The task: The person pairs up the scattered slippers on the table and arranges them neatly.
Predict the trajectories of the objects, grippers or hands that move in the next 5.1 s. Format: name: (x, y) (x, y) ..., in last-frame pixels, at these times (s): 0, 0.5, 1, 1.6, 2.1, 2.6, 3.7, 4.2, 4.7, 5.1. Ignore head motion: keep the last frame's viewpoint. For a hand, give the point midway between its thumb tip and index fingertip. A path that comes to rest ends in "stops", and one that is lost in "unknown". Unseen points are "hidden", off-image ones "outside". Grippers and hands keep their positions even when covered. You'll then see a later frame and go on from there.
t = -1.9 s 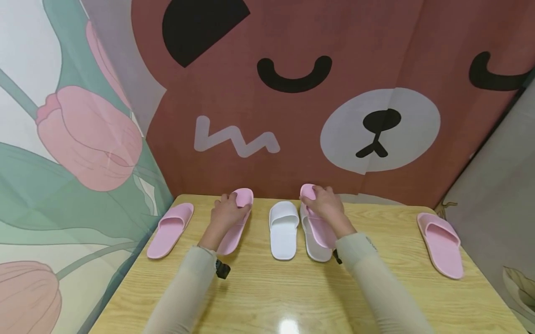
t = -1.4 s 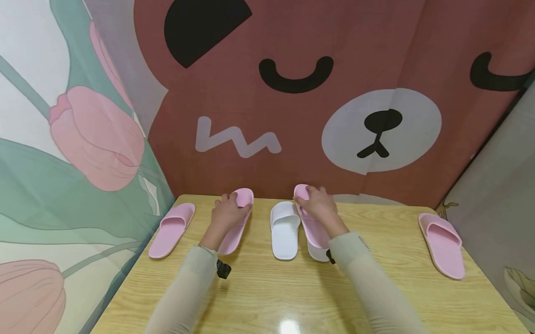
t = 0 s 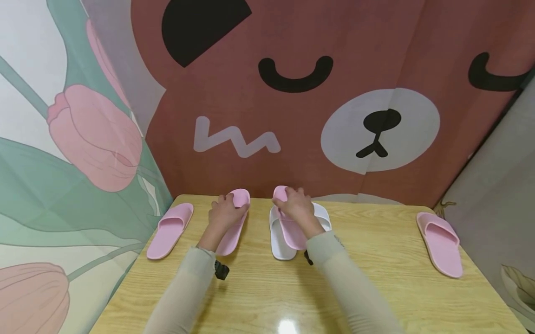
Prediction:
pink slipper: (232, 223) (230, 223) (227, 225) (224, 225) (222, 227) (220, 228) (217, 232) stops
pink slipper: (289, 218) (282, 219) (276, 221) (268, 222) (263, 224) (259, 226) (252, 229) stops
left hand: (242, 200) (239, 201) (235, 201) (232, 203) (230, 205) (227, 206) (224, 211) stops
right hand: (281, 193) (274, 195) (268, 196) (261, 198) (256, 200) (253, 202) (247, 207) stops

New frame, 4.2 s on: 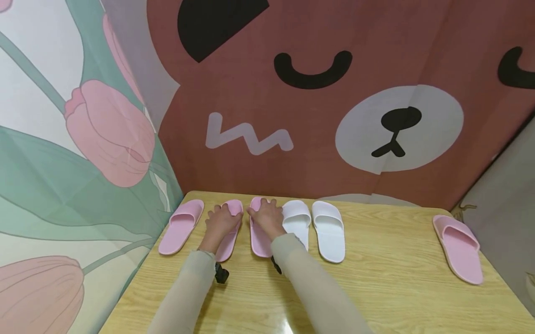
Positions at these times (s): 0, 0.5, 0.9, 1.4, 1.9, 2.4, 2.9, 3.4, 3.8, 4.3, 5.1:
left hand: (236, 210) (236, 211) (238, 210) (236, 211) (235, 209) (236, 206) (237, 204) (232, 203) (226, 203) (219, 204) (214, 205)
right hand: (257, 206) (257, 206) (258, 209) (258, 209) (259, 208) (259, 206) (260, 201) (269, 198) (277, 196) (285, 195) (301, 195)

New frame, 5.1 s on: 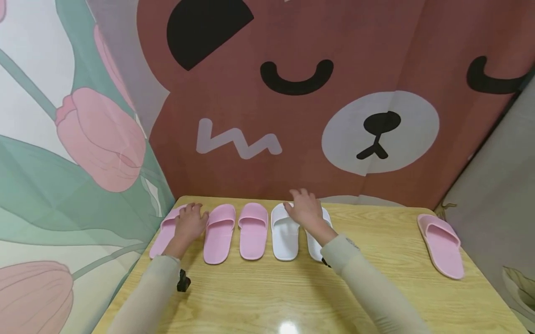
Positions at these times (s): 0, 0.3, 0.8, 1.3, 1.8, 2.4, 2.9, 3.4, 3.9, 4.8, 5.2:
left hand: (206, 209) (205, 209) (200, 210) (198, 211) (195, 213) (194, 213) (190, 213) stops
right hand: (290, 197) (297, 198) (307, 199) (315, 202) (324, 203) (338, 204) (349, 207) (359, 209) (371, 211) (400, 216) (407, 219)

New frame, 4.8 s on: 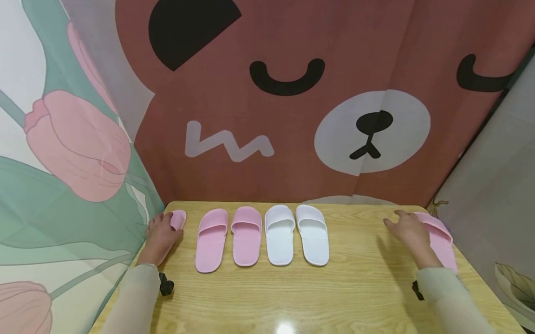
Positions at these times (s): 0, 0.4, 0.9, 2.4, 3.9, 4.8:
right hand: (395, 216) (401, 218) (409, 219) (428, 218) stops

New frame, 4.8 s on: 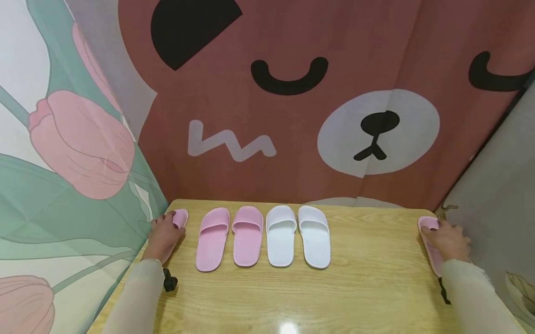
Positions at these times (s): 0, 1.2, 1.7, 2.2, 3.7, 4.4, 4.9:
pink slipper: (169, 237) (169, 235) (171, 234) (173, 235) (180, 235) (187, 235) (191, 235)
pink slipper: (438, 248) (437, 249) (435, 249) (431, 250) (419, 250) (416, 252) (413, 252)
left hand: (180, 221) (180, 218) (181, 216) (183, 216) (190, 214) (198, 214) (202, 214)
right hand: (436, 224) (434, 223) (432, 221) (427, 220) (411, 220) (407, 221) (404, 221)

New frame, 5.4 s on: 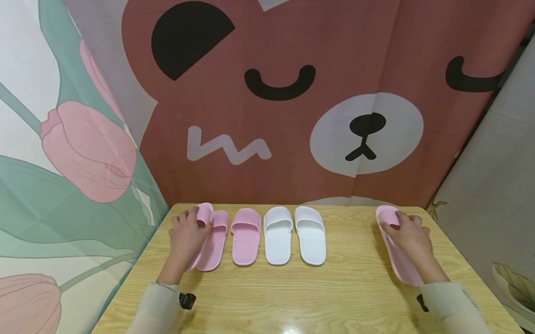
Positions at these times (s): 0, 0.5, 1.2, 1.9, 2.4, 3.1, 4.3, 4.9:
pink slipper: (196, 237) (199, 237) (207, 237) (214, 237) (218, 237) (224, 237) (234, 237) (240, 237)
pink slipper: (400, 245) (398, 245) (394, 246) (390, 247) (389, 246) (386, 246) (380, 244) (378, 242)
left hand: (206, 216) (210, 217) (217, 217) (224, 216) (228, 217) (233, 217) (243, 216) (249, 217)
right hand: (393, 217) (391, 218) (387, 218) (383, 218) (381, 218) (379, 219) (373, 217) (371, 215)

